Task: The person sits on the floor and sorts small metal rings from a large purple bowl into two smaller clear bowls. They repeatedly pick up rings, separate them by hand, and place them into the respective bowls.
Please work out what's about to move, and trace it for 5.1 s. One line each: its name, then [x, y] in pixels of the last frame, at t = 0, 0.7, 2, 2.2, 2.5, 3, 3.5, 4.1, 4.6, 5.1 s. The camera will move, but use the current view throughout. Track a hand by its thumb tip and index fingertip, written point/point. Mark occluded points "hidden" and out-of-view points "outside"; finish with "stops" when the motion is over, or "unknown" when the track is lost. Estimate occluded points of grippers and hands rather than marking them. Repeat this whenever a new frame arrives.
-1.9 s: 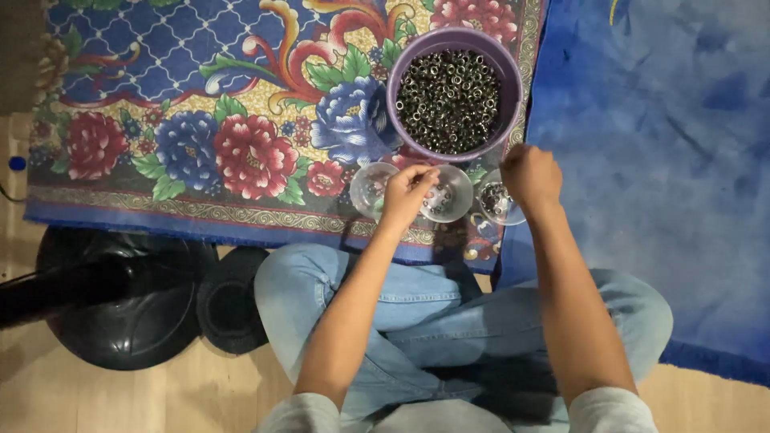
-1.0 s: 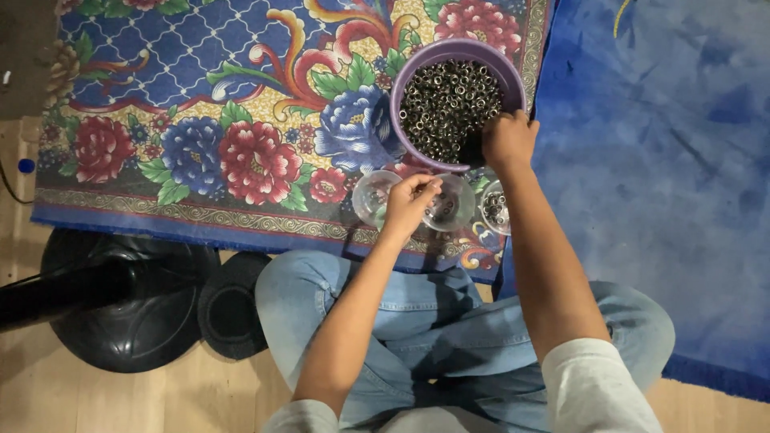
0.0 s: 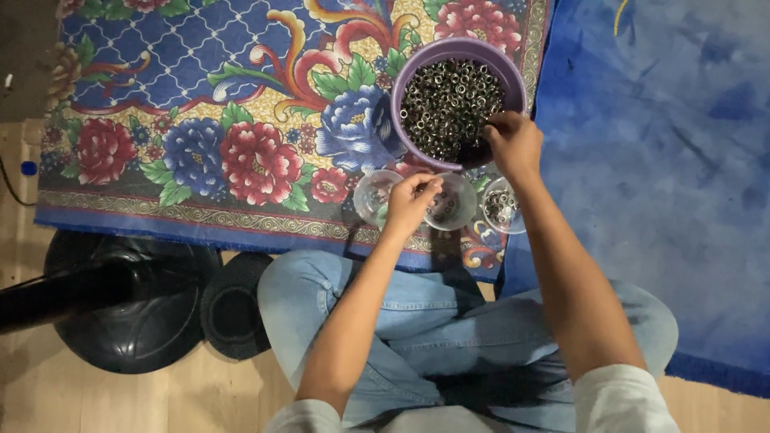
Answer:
small metal ring: [486, 121] [455, 187] [456, 196] [460, 198] [472, 194] hidden hidden hidden hidden hidden
small metal ring: hidden hidden hidden hidden hidden hidden hidden hidden [481, 165] [456, 189]
left hand: [439, 182]/[440, 178] [450, 198]/[449, 184] [454, 197]/[449, 190] [458, 202]/[456, 191] [453, 198]/[455, 190] [440, 186]/[439, 180] [443, 184]/[442, 179] [443, 187]/[445, 182] [452, 187]/[453, 178] [449, 194]/[448, 181]
right hand: [486, 129]/[487, 118] [460, 189]/[461, 179] [486, 191]/[486, 184] [465, 205]/[461, 195] [475, 200]/[470, 190] [526, 199]/[524, 195] [520, 148]/[521, 143] [499, 140]/[492, 143] [481, 171]/[480, 160] [459, 197]/[455, 188]

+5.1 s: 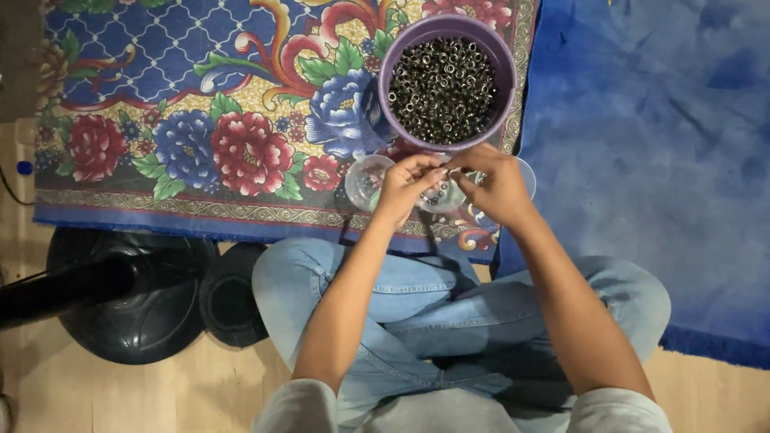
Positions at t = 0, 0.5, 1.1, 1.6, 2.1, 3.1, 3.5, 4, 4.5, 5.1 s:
left hand: [441, 174]/[439, 161] [438, 172]/[438, 161] [436, 171]/[439, 163] [437, 176]/[437, 165] [449, 179]/[448, 169] [429, 165]/[429, 161] [430, 166]/[432, 163] [428, 166]/[429, 162] [428, 162]/[428, 159] [429, 160]/[429, 155]
right hand: [449, 176]/[444, 167] [438, 171]/[448, 159] [493, 166]/[485, 160] [497, 161]/[499, 156] [461, 178]/[457, 170] [512, 166]/[507, 161] [497, 109]/[499, 107] [484, 113]/[478, 114] [480, 113]/[476, 109] [468, 129]/[468, 120]

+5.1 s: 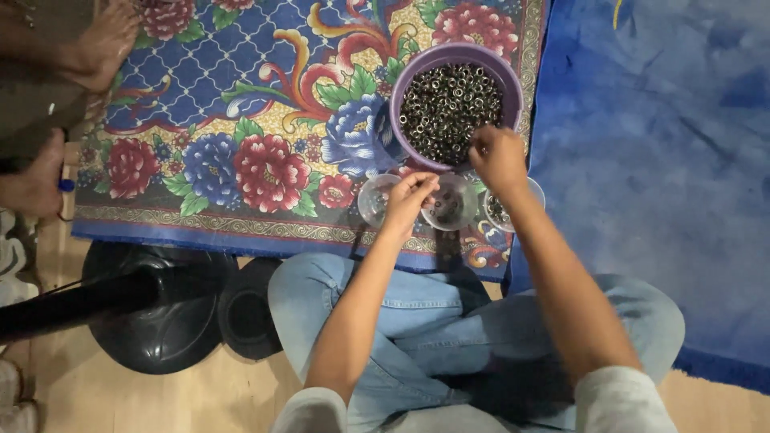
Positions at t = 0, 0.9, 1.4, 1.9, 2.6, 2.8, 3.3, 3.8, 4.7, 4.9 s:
small metal ring: [473, 144] [449, 188] [445, 177] [445, 182] [448, 187] [452, 191] hidden hidden hidden hidden
left hand: [435, 179]/[436, 175] [449, 192]/[443, 182] [435, 180]/[436, 174] [437, 180]/[439, 175] [444, 189]/[443, 181] [446, 191]/[443, 180] [436, 186]/[435, 179] [439, 149]/[439, 145] [423, 128]/[421, 123] [422, 132]/[420, 127]
right hand: [473, 149]/[473, 141] [446, 192]/[445, 187] [454, 181]/[453, 173] [451, 180]/[453, 173] [480, 187]/[484, 179] [456, 198]/[453, 187] [501, 192]/[505, 188] [496, 201]/[504, 197] [492, 196]/[497, 195] [493, 196]/[497, 194]

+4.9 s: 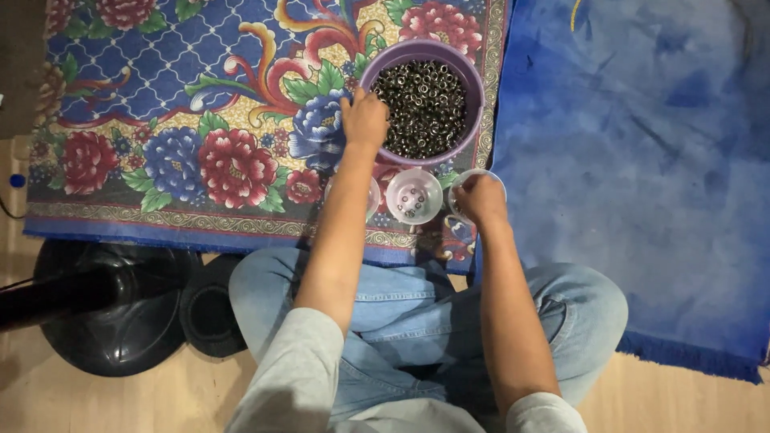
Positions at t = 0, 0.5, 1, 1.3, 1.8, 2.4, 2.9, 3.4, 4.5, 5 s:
small metal ring: hidden [388, 117] [398, 193] [408, 193] [422, 188] [422, 192] [432, 186] [433, 190] [484, 173] hidden
left hand: [387, 128]/[385, 123] [387, 120]/[387, 116] [393, 198]/[394, 189] [392, 194]/[393, 185] [356, 194]/[361, 197] [370, 186]/[371, 183] [373, 185]/[372, 184] [375, 184]/[374, 182] [385, 188]/[385, 185] [402, 151]/[405, 148]
right hand: [456, 190]/[460, 189] [453, 188]/[458, 187] [397, 205]/[394, 184] [413, 200]/[409, 184] [424, 189]/[427, 178] [424, 198]/[424, 188] [435, 191]/[432, 178] [440, 190]/[431, 180] [483, 173]/[487, 168] [460, 187]/[465, 184]

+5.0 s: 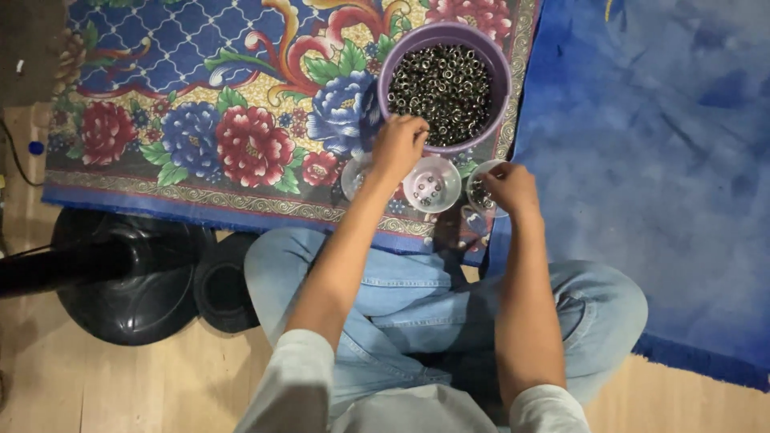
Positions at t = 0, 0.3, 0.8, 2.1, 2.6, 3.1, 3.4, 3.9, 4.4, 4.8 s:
small metal ring: hidden hidden hidden hidden hidden hidden hidden hidden [462, 118] [453, 161]
left hand: [426, 136]/[429, 133] [431, 127]/[433, 109] [428, 126]/[425, 123] [435, 180]/[436, 173] [419, 162]/[418, 157] [416, 154]/[417, 150] [411, 153]/[412, 150] [413, 152]/[412, 148] [414, 152]/[415, 148] [424, 158]/[423, 151]
right hand: [483, 177]/[487, 174] [474, 178]/[480, 175] [470, 177]/[474, 176] [454, 182]/[451, 177] [490, 181]/[487, 175] [461, 141]/[462, 132] [456, 127]/[450, 123] [461, 129]/[452, 123] [465, 122]/[460, 112] [452, 167]/[459, 159]

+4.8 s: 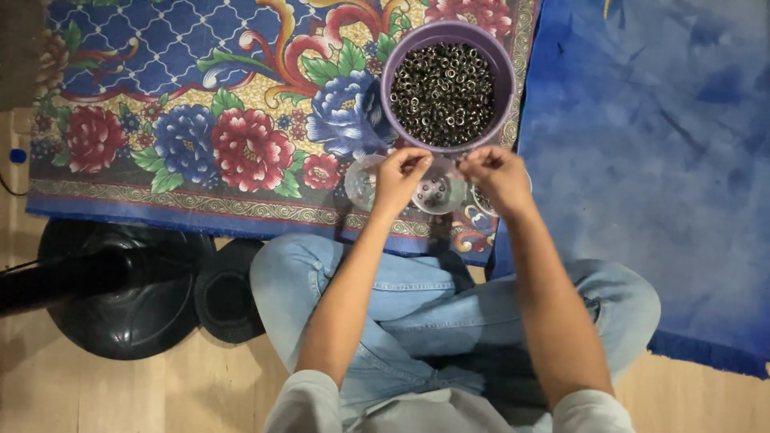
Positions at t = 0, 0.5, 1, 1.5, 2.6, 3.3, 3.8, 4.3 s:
small metal ring: [460, 162] [440, 178] [439, 169] [436, 175] hidden hidden hidden hidden
left hand: [430, 160]/[429, 153] [438, 176]/[439, 166] [434, 174]/[430, 157] [432, 171]/[430, 157] [419, 125]/[422, 126] [423, 181]/[422, 172] [425, 178]/[425, 171] [425, 176]/[427, 166]
right hand: [458, 168]/[466, 160] [437, 184]/[444, 177] [433, 178]/[439, 163] [449, 175]/[447, 174] [459, 167]/[459, 165] [436, 179]/[432, 165] [427, 185]/[432, 173] [430, 182]/[433, 174]

